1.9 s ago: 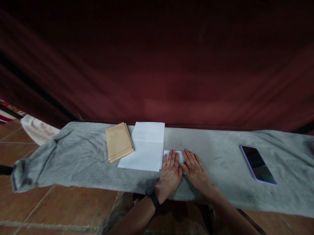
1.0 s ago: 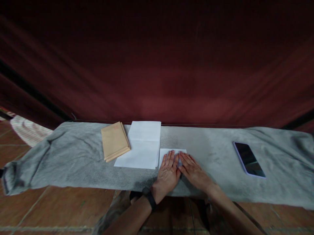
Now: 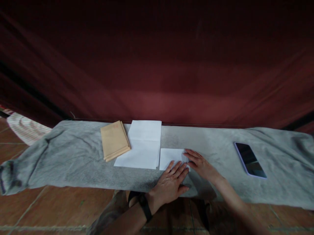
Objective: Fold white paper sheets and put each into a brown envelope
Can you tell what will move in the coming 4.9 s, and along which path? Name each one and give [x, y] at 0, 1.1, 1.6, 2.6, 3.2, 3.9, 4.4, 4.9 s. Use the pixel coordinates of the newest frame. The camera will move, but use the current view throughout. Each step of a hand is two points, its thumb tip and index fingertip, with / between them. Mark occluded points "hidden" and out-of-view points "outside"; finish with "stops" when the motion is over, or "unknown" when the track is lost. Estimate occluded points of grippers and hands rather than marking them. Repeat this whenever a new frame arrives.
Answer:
left hand: [189, 189]/[190, 171] [176, 163]/[176, 150] [175, 164]/[173, 150] [180, 167]/[176, 153] [177, 167]/[177, 153] [179, 164]/[176, 151] [186, 168]/[181, 154] [186, 170]/[183, 155]
right hand: [190, 163]/[183, 155] [178, 162]/[176, 151] [180, 164]/[179, 152] [185, 163]/[183, 152] [180, 164]/[178, 153] [182, 163]/[178, 152] [187, 162]/[183, 151] [186, 161]/[183, 150]

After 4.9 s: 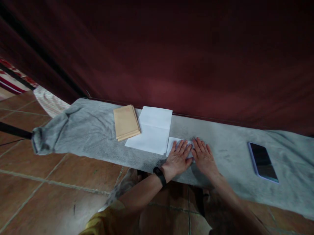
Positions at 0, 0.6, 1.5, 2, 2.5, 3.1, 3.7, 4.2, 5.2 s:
white paper sheet: [181, 148] [184, 149] [181, 149] [181, 149] [181, 150] [189, 153] stops
brown envelope: [126, 121] [126, 121] [126, 121] [124, 121] [123, 120] [167, 128] [176, 132] [185, 136] [176, 142]
left hand: [192, 160]/[191, 146] [188, 158]/[184, 143] [169, 143]/[171, 136] unknown
right hand: [193, 152]/[192, 141] [192, 155]/[192, 144] [185, 159]/[186, 145] [183, 161]/[186, 145] [184, 159]/[185, 146] [186, 142]/[183, 139] [192, 143]/[188, 141] [198, 141]/[195, 136] [201, 139]/[190, 139]

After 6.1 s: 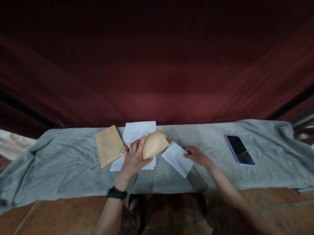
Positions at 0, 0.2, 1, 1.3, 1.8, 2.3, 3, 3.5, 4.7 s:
white paper sheet: [178, 159] [190, 136] [191, 133] [191, 133] [187, 135] [184, 136] [187, 141] hidden hidden
brown envelope: [149, 147] [151, 148] [160, 150] [163, 151] [158, 149] [160, 149] [163, 151] [165, 151] [173, 137]
left hand: [148, 157]/[143, 137] [150, 159]/[147, 138] [157, 161]/[157, 140] [160, 164]/[160, 142] [156, 159]/[155, 139] [157, 160]/[157, 139] [160, 162]/[161, 141] [161, 162]/[163, 142] [178, 155]/[174, 151]
right hand: [185, 156]/[187, 157] [193, 142]/[192, 143] [185, 142]/[186, 141] [185, 141]/[187, 139] [190, 138]/[188, 138] [187, 140]/[186, 141] [184, 141]/[184, 146] unknown

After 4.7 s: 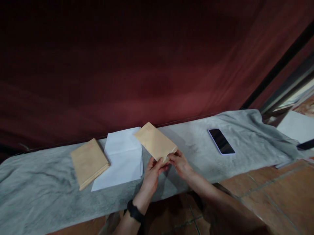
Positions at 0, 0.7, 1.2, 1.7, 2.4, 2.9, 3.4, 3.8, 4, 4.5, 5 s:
brown envelope: [156, 142] [162, 154] [163, 154] [163, 154] [163, 154] [163, 154] [163, 154] [163, 151] [170, 144] [172, 149] [164, 153]
left hand: [163, 159]/[160, 155] [159, 170]/[156, 167] [170, 176]/[167, 160] [168, 176]/[169, 166] [165, 174]/[170, 167] [161, 171]/[162, 160] [157, 171]/[155, 157] [161, 166]/[153, 152] [158, 161]/[154, 150] [165, 165]/[161, 156] [156, 173]/[160, 164]
right hand: [167, 156]/[167, 151] [165, 162]/[162, 152] [166, 157]/[161, 149] [158, 147]/[156, 139] [163, 147]/[160, 140] [169, 185]/[165, 171] [171, 186]/[172, 172] [169, 172]/[168, 167] [173, 158]/[170, 161] [169, 166]/[168, 170] [172, 163]/[166, 166]

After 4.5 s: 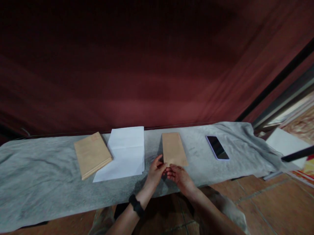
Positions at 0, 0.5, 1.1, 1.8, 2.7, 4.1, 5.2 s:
brown envelope: [174, 149] [166, 152] [165, 151] [165, 151] [166, 149] hidden [201, 147]
left hand: [167, 164]/[163, 155] [157, 171]/[160, 163] [178, 191]/[176, 171] [177, 194]/[176, 171] [171, 184]/[172, 169] [169, 177]/[172, 165] [164, 172]/[164, 163]
right hand: [170, 165]/[169, 168] [174, 161]/[167, 165] [164, 149]/[164, 141] [160, 156]/[156, 150] [178, 167]/[176, 159] unknown

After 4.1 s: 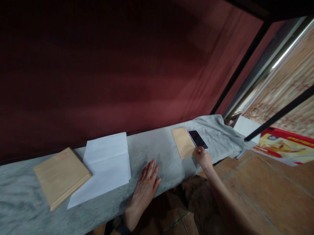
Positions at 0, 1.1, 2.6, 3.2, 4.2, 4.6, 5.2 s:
white paper sheet: [105, 163] [105, 163] [105, 163] [106, 163] [111, 162] [138, 161] [154, 151]
left hand: [157, 179]/[159, 167] [152, 175]/[152, 166] [130, 176]/[126, 168] [127, 185]/[127, 172] [131, 172]/[134, 169] [159, 177]/[164, 168] [147, 182]/[155, 172]

